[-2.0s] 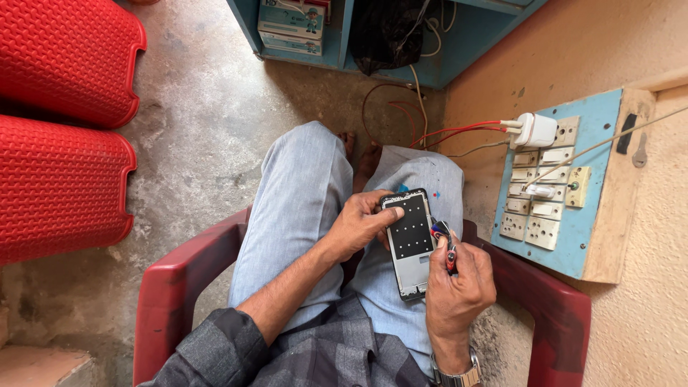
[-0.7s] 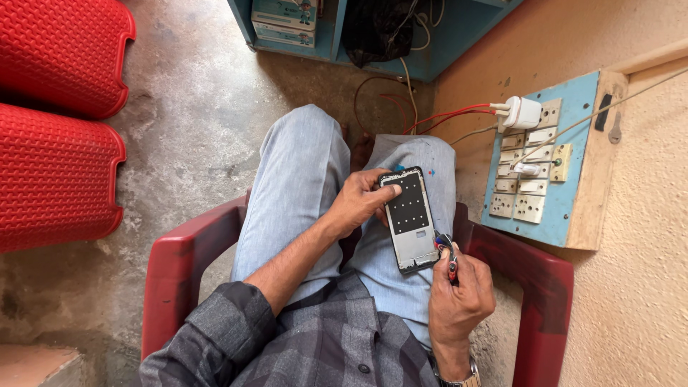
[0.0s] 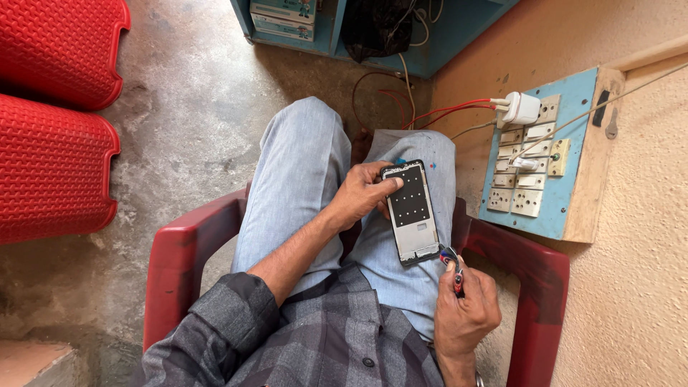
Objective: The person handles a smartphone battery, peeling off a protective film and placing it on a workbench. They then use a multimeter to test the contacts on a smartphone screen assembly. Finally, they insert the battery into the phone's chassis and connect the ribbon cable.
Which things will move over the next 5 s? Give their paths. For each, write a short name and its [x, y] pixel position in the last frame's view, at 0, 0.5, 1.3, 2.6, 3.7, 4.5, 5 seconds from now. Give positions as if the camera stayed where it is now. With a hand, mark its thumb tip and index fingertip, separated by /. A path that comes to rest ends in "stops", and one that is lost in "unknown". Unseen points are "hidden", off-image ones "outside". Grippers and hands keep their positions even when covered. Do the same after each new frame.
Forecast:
smartphone chassis: [411, 212] [411, 213] [392, 201] [413, 186] stops
red and blue glue tube: [454, 270] [454, 279] [458, 205] [422, 170] [419, 170] [413, 172] [411, 173]
left hand: [399, 180]/[404, 180] [399, 182]/[405, 180] [398, 173]/[407, 167] [380, 136]/[423, 136] stops
right hand: [450, 266]/[458, 257] [450, 279]/[458, 272] [458, 210]/[457, 202] [414, 167]/[424, 167] [410, 167]/[420, 168] [406, 169]/[415, 167] [404, 170]/[413, 167]

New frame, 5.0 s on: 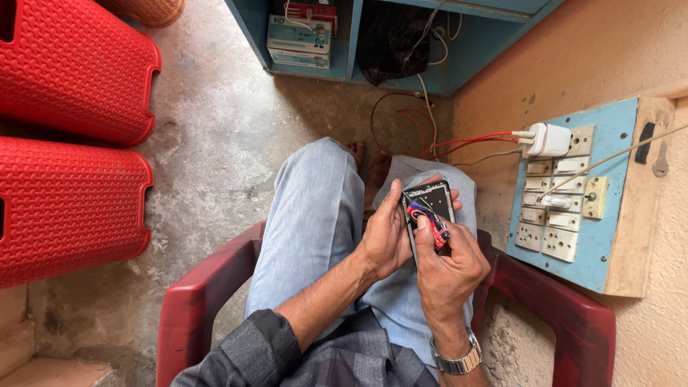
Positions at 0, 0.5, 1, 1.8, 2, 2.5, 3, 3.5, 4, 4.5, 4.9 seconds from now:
red and blue glue tube: [429, 224] [431, 225] [433, 227] [434, 238] [436, 242] [439, 261] [442, 275] [442, 295] [443, 317] [446, 330] [476, 326]
right hand: [420, 221]/[430, 216] [423, 220]/[431, 216] [426, 223]/[434, 219] [428, 234]/[433, 232] [430, 241]/[438, 238] [434, 256]/[442, 253] [436, 273]/[444, 275] [437, 293]/[444, 291] [438, 315]/[445, 316] [440, 329]/[449, 325] [471, 326]/[467, 321]

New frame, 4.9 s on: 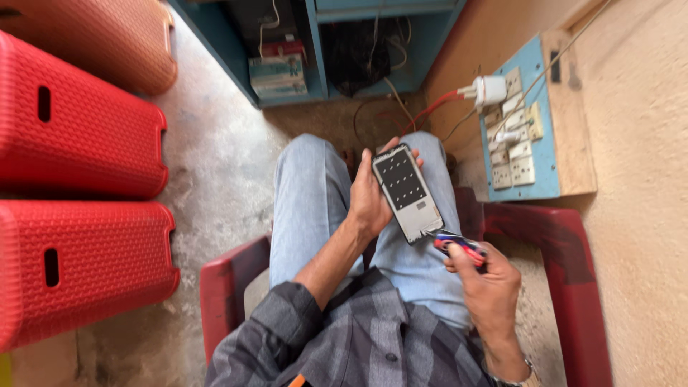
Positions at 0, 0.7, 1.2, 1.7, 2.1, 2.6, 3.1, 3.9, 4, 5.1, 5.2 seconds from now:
smartphone chassis: [406, 193] [419, 202] [421, 209] stops
red and blue glue tube: [459, 248] [488, 181] [474, 162] [474, 174] [444, 184] [424, 184] [423, 184] [426, 183] [426, 183] [442, 180] [443, 180]
left hand: [364, 151]/[398, 138] [339, 171]/[377, 175] [382, 169]/[424, 179] [376, 160]/[424, 163] [388, 164]/[426, 160] stops
right hand: [455, 250]/[451, 247] [498, 181]/[486, 169] [485, 161]/[471, 153] [481, 173]/[469, 164] [441, 186]/[442, 181] [418, 184]/[426, 180] [417, 185]/[423, 179] [420, 183]/[427, 179] [420, 182]/[427, 179] [436, 178]/[444, 177] [437, 178]/[445, 178]

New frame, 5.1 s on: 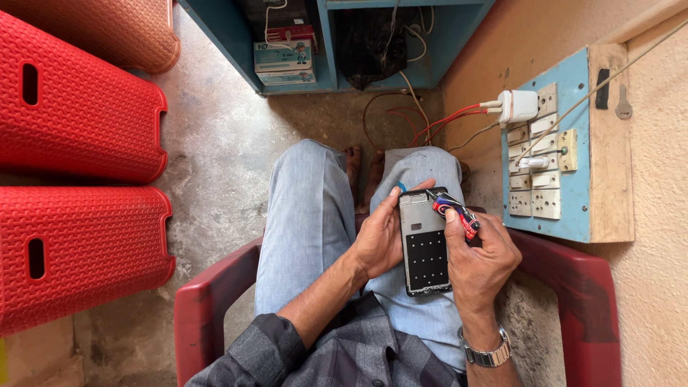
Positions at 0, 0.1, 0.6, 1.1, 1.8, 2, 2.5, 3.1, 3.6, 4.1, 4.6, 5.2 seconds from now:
smartphone chassis: [426, 241] [426, 241] [425, 241] [425, 241] [425, 241] [422, 238] [384, 230] stops
red and blue glue tube: [456, 214] [457, 214] [463, 213] [472, 214] [492, 222] [516, 213] [519, 201] [396, 167] [249, 120] [238, 126] [233, 121] [280, 144]
left hand: [396, 187]/[435, 183] [396, 187]/[436, 183] [395, 188]/[434, 183] [395, 187]/[435, 182] [391, 186]/[434, 181] [408, 206]/[429, 192] [400, 229]/[421, 192] [360, 177]/[382, 130] [265, 142]/[262, 97] [255, 142]/[233, 97] [252, 137]/[226, 94] [298, 161]/[272, 111]
right hand: [449, 212]/[459, 210] [450, 212]/[460, 212] [456, 210]/[467, 209] [464, 211]/[475, 213] [487, 217]/[487, 218] [522, 216]/[517, 207] [529, 211]/[521, 195] [407, 165]/[395, 154] [310, 41]/[308, 53] outside outside [323, 109]/[317, 109]

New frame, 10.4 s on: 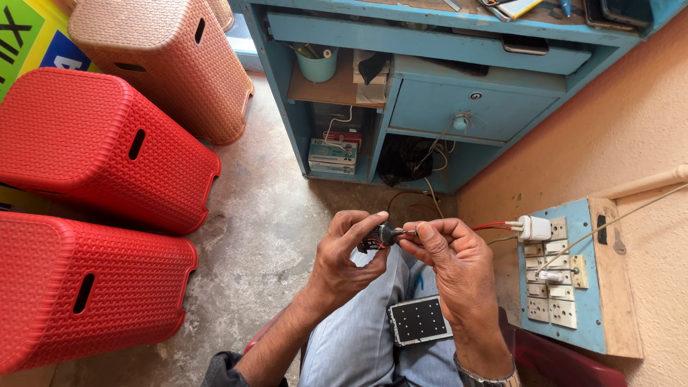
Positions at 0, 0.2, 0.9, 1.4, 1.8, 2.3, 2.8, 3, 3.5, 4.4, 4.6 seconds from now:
red and blue glue tube: [375, 239] [375, 239] [379, 230] outside outside outside outside outside outside outside hidden
black screen assembly with orange ribbon: outside outside outside outside outside outside outside outside outside [486, 28] [454, 271]
left hand: [386, 249]/[385, 214] [385, 249]/[384, 213] [382, 236]/[376, 196] outside outside [363, 181]/[355, 159] [321, 227]/[313, 209] [326, 231]/[318, 213] [333, 238]/[329, 223] [346, 239]/[346, 217] [397, 297]/[391, 232]
right hand: [427, 227]/[421, 228] [427, 227]/[420, 228] [412, 224]/[412, 218] [467, 280]/[463, 279] [491, 270]/[487, 268] outside outside outside outside [522, 63]/[519, 64] [470, 273]/[447, 274]

